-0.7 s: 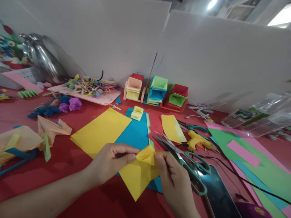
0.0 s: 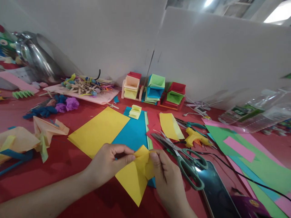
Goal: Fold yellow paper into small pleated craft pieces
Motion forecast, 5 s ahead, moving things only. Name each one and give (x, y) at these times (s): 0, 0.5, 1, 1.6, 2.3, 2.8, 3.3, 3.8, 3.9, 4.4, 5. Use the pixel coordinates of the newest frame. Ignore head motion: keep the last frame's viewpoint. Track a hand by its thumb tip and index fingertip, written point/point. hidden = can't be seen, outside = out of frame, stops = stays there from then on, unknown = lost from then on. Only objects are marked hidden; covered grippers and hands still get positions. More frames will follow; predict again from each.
folded yellow origami paper: (137, 173) (134, 176) (134, 172) (133, 179) (130, 173) (131, 186) (132, 187) (131, 181) (131, 181) (143, 167) (140, 170)
left hand: (136, 156)/(135, 161) (137, 160)/(132, 165) (136, 160)/(136, 160) (138, 168)/(133, 172) (135, 161)/(131, 164) (138, 171)/(121, 171) (138, 172)/(122, 173) (138, 171)/(130, 173) (138, 169)/(129, 170) (152, 158)/(145, 154) (150, 162)/(142, 158)
right hand: (152, 153)/(148, 159) (146, 156)/(141, 159) (147, 157)/(148, 163) (139, 165)/(142, 172) (149, 162)/(148, 158) (137, 166)/(141, 172) (139, 162)/(143, 170) (141, 162)/(145, 170) (141, 164)/(146, 170) (152, 156)/(152, 162) (150, 159)/(149, 165)

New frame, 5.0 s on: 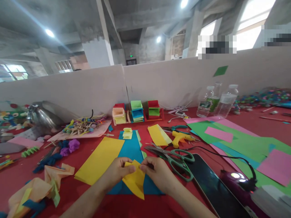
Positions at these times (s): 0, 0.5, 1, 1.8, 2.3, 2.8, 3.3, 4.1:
folded yellow origami paper: (135, 178) (135, 176) (138, 181) (136, 170) (132, 175) (133, 181) (131, 171) (138, 155)
left hand: (138, 167)/(136, 168) (137, 168)/(138, 169) (139, 171)/(129, 178) (131, 159)/(130, 166) (133, 169)/(126, 172) (135, 172)/(125, 174) (132, 164)/(124, 169) (133, 181)/(143, 154)
right hand: (141, 166)/(142, 171) (141, 163)/(149, 170) (138, 171)/(148, 175) (142, 162)/(152, 168) (140, 165)/(148, 172) (140, 161)/(145, 171) (141, 163)/(145, 172) (140, 155)/(141, 161)

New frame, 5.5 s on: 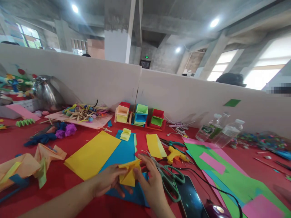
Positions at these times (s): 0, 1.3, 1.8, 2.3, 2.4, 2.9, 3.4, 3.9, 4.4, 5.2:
folded yellow origami paper: (129, 172) (127, 165) (124, 162) (127, 167) (127, 167) (127, 165) (128, 175) (128, 178) (130, 184) (131, 181)
left hand: (130, 169)/(137, 170) (127, 158)/(132, 160) (124, 155)/(129, 157) (126, 159)/(129, 159) (126, 159)/(128, 160) (123, 158)/(125, 158) (125, 163)/(132, 163) (124, 158)/(134, 164) (126, 163)/(136, 168) (127, 161)/(131, 171)
right hand: (137, 168)/(137, 156) (134, 172)/(137, 160) (136, 170)/(138, 155) (138, 171)/(139, 154) (137, 171)/(138, 155) (137, 173)/(137, 155) (133, 176)/(128, 168) (135, 182)/(123, 175) (131, 187)/(127, 182) (133, 188)/(125, 181)

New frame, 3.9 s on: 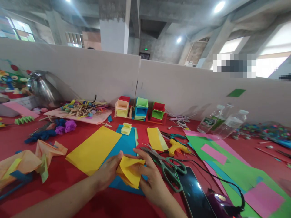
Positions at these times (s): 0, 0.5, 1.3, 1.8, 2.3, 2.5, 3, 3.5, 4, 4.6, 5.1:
folded yellow origami paper: (130, 171) (132, 176) (133, 174) (129, 158) (131, 161) (129, 161) (128, 163) (132, 164) (136, 167) (132, 164) (132, 166)
left hand: (125, 152)/(135, 157) (127, 157)/(138, 161) (128, 155)/(133, 164) (124, 150)/(129, 152) (129, 156)/(128, 159) (127, 153)/(125, 161) (126, 155)/(122, 163) (126, 153)/(127, 161) (131, 162)/(128, 169) (127, 155)/(122, 164) (129, 158)/(125, 166)
right hand: (137, 175)/(125, 168) (133, 179)/(129, 174) (135, 180)/(126, 173) (135, 164)/(132, 163) (137, 162)/(138, 156) (135, 164)/(137, 158) (128, 173)/(131, 165) (133, 167)/(133, 161) (129, 166)/(132, 160) (126, 174)/(127, 164) (126, 171)/(125, 171)

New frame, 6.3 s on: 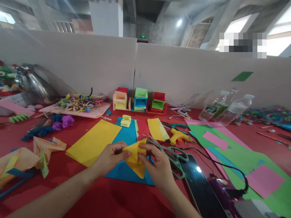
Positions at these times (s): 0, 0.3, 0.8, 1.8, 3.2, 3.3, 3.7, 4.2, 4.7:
folded yellow origami paper: (136, 157) (136, 156) (136, 146) (137, 144) (138, 157) (138, 158) (135, 166) (134, 161) (133, 165)
left hand: (131, 153)/(131, 154) (132, 152)/(131, 152) (128, 147)/(127, 151) (129, 156)/(129, 158) (131, 152)/(133, 153) (131, 151)/(131, 156) (134, 159)/(135, 163) (132, 154)/(130, 162) (131, 153)/(126, 165)
right hand: (140, 154)/(138, 148) (140, 153)/(137, 147) (141, 153)/(138, 147) (143, 148)/(147, 139) (142, 151)/(141, 152) (142, 151)/(141, 153) (138, 156)/(137, 155) (140, 157)/(137, 151) (136, 161)/(139, 165)

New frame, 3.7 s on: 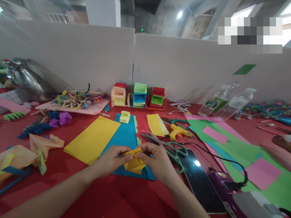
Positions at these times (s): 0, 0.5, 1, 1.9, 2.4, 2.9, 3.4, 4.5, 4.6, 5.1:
folded yellow origami paper: (134, 161) (134, 157) (132, 161) (129, 160) (128, 162) (127, 165) (126, 163) (130, 153) (130, 153) (129, 156)
left hand: (134, 154)/(134, 158) (131, 150)/(130, 158) (130, 149)/(125, 160) (125, 144)/(131, 149) (127, 149)/(129, 154) (126, 168)/(131, 162) (129, 163)/(128, 162) (128, 150)/(128, 147) (128, 151)/(128, 148) (129, 148)/(127, 150)
right hand: (137, 152)/(136, 150) (139, 153)/(136, 147) (135, 157)/(139, 161) (134, 156)/(137, 159) (133, 152)/(136, 160) (134, 155)/(133, 162) (133, 155)/(132, 162) (137, 155)/(136, 148) (138, 154)/(137, 151) (138, 154)/(137, 154)

